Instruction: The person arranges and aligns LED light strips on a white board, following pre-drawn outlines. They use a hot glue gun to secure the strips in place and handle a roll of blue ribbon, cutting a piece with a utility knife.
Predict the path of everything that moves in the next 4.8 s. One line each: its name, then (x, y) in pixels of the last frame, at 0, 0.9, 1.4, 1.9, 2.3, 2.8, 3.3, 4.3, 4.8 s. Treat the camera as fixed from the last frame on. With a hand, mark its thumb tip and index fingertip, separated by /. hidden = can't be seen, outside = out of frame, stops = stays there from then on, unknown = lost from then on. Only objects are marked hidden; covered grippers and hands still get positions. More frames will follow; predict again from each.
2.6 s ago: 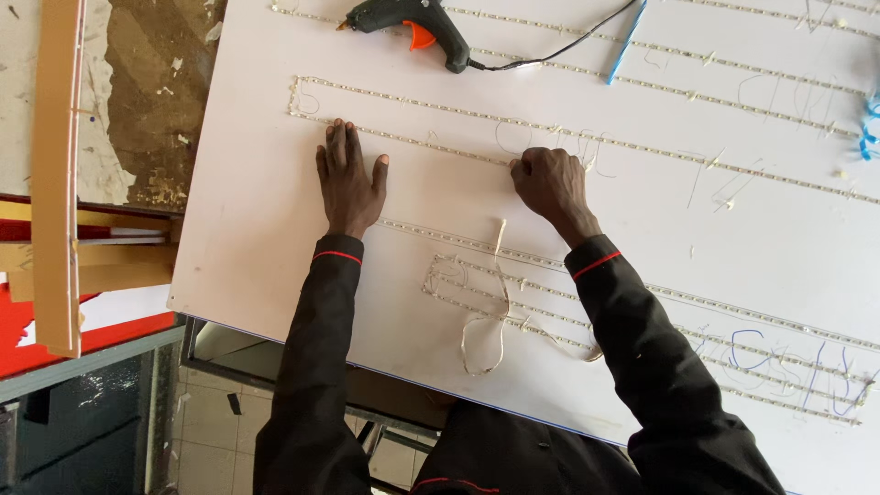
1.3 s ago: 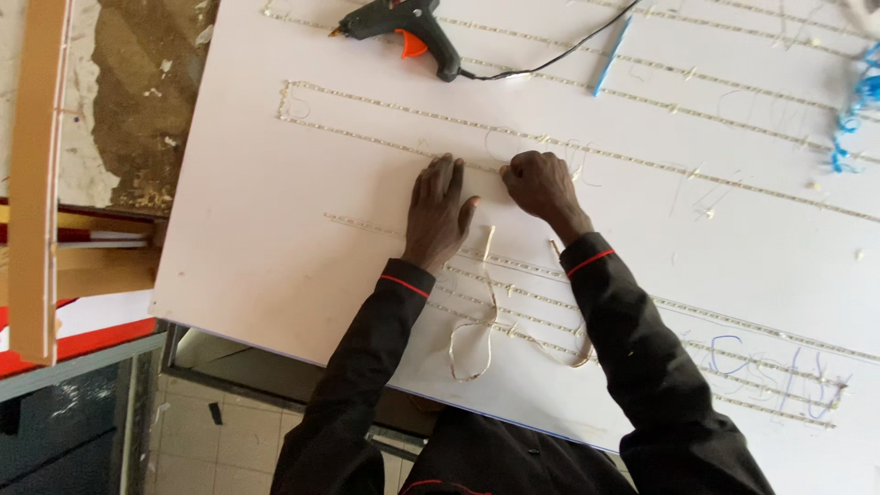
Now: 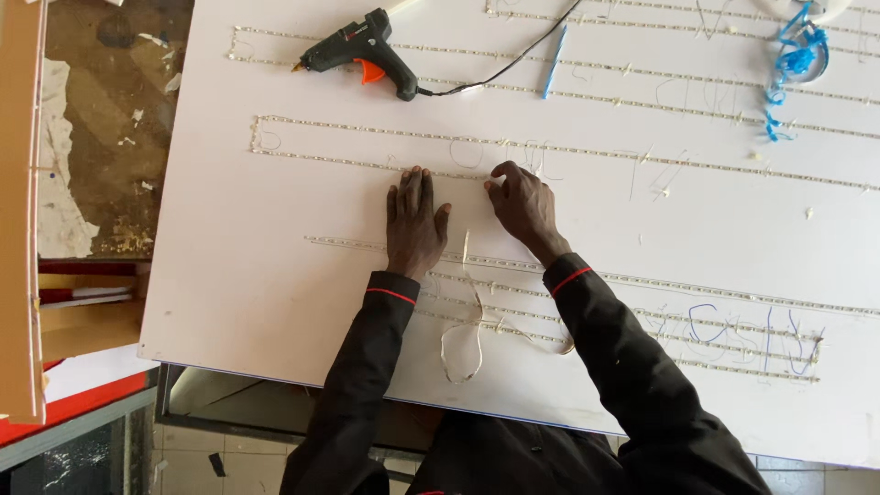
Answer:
long white LED strip: (529, 341) (529, 341) (529, 341) (529, 341) (529, 341) (529, 341) (534, 339) (529, 338) (528, 304)
left hand: (449, 203)/(429, 173) (449, 206)/(449, 177) (482, 209)/(483, 181) (476, 207)/(481, 174) (461, 196)/(463, 196) (438, 193)/(446, 206) (454, 204)/(448, 207) (515, 257)/(517, 244) (469, 267)/(460, 248)
right hand: (493, 186)/(496, 177) (510, 197)/(495, 185) (510, 198)/(498, 167) (512, 198)/(490, 177) (512, 201)/(489, 170) (510, 205)/(489, 180) (512, 200)/(507, 171) (537, 254)/(535, 250) (611, 237)/(606, 236)

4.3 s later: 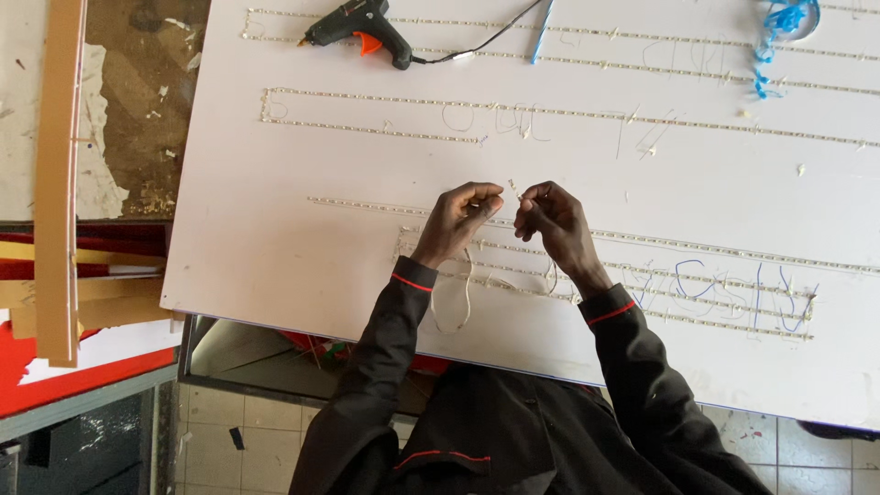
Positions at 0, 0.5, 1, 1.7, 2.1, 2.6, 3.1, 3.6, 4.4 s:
long white LED strip: (520, 289) (523, 261) (695, 222) (711, 140) (695, 133) (702, 141) stops
left hand: (501, 203)/(503, 192) (463, 221)/(453, 203) (578, 223)/(578, 215) (481, 133)/(475, 134) stops
right hand: (523, 201)/(521, 199) (600, 190)/(595, 189) (834, 41)/(817, 47) (521, 128)/(526, 134) (513, 116)/(506, 118) (509, 143)/(503, 144) (505, 137)/(521, 149) (506, 138)/(512, 153) (508, 137)/(514, 152)

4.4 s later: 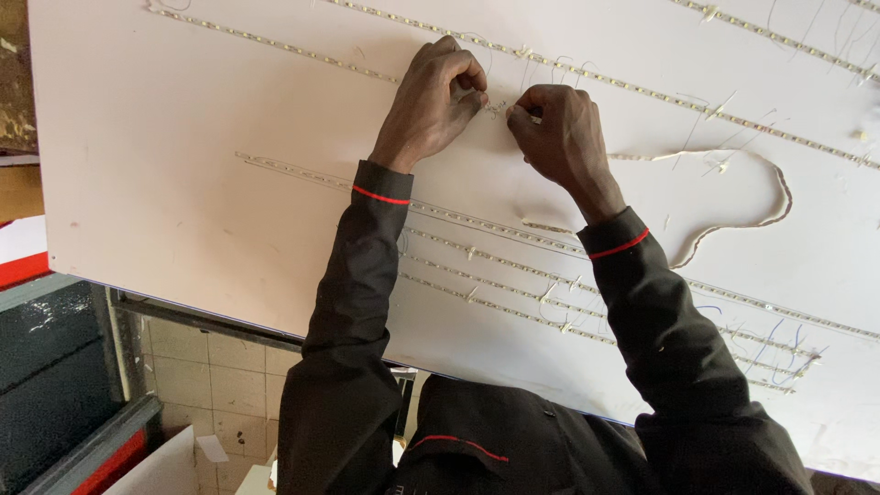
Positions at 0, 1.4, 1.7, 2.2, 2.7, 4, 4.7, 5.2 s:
long white LED strip: (787, 193) (798, 201) (797, 202) (805, 212) (731, 233) (816, 190) (788, 184) (782, 187)
left hand: (477, 98)/(476, 97) (486, 102)/(479, 92) (494, 105)/(479, 94) (489, 113)/(469, 96) (494, 108)/(472, 93) (472, 96)/(453, 97) (478, 98)/(456, 105) (480, 102)/(459, 106)
right hand: (522, 114)/(525, 136) (518, 110)/(538, 129) (520, 111)/(544, 124) (519, 119)/(536, 146) (689, 158)/(682, 177) outside (773, 186)/(776, 178) (769, 191)/(770, 191)

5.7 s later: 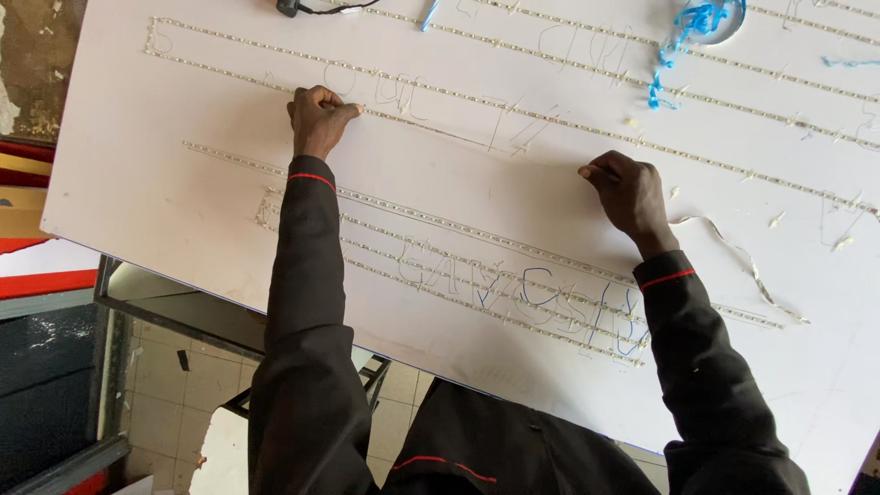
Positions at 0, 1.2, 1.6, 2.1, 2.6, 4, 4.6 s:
long white LED strip: (588, 170) (583, 170) (579, 172) (579, 175) (588, 172) (613, 181) (622, 183)
left hand: (357, 109)/(341, 113) (356, 111)/(340, 110) (356, 111)/(341, 111) (354, 110)/(340, 110) (354, 111)/(340, 109) (406, 147)/(405, 115) (414, 148)/(406, 122)
right hand: (586, 169)/(594, 177) (585, 171)/(566, 168) (591, 172)/(571, 171) (587, 173)/(569, 174) (559, 186)/(560, 173) (413, 171)/(405, 133) (557, 164)/(563, 145)

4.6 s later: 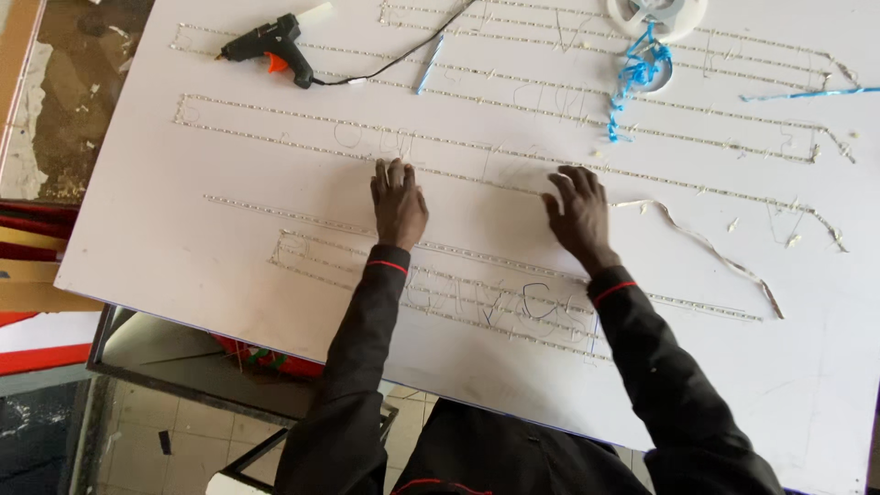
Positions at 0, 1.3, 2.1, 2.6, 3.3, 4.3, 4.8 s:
left hand: (419, 189)/(410, 168) (515, 208)/(492, 182) (507, 205)/(485, 176) (506, 204)/(485, 178) (525, 209)/(504, 179) (634, 235)/(607, 204) (639, 239)/(628, 212)
right hand: (546, 194)/(550, 177) (726, 230)/(723, 227) (740, 226)/(736, 216) (716, 225)/(714, 222) stops

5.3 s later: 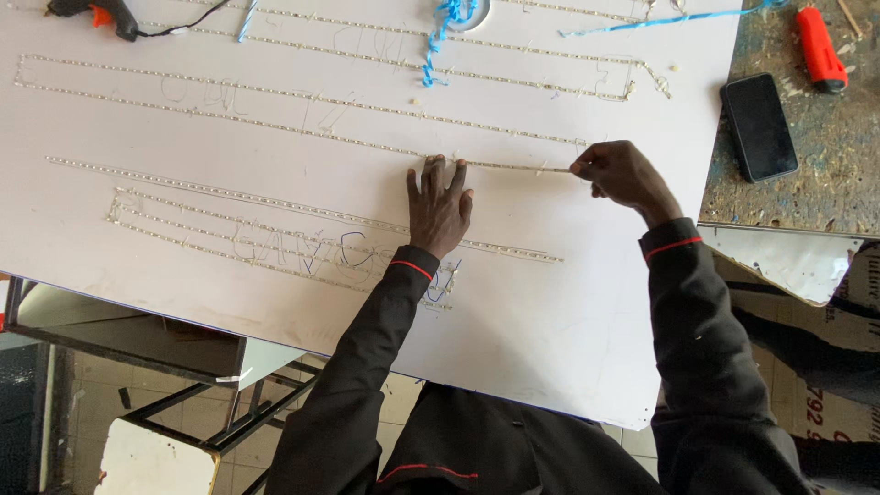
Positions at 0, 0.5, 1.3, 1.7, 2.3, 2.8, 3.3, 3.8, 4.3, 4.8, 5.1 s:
long white LED strip: (426, 155) (416, 154) (402, 150) stops
left hand: (469, 190)/(462, 162) (469, 191)/(463, 163) (585, 215)/(585, 183) (585, 179)/(583, 179) (580, 174)/(580, 175) stops
right hand: (577, 171)/(575, 171) (605, 182)/(608, 185) (604, 184)/(609, 188) (611, 155)/(616, 132) (605, 182)/(599, 170) (595, 181)/(602, 181) (607, 184)/(607, 184) (614, 185)/(609, 185) (607, 178)/(613, 185) (647, 164)/(634, 160) (599, 191)/(601, 186)

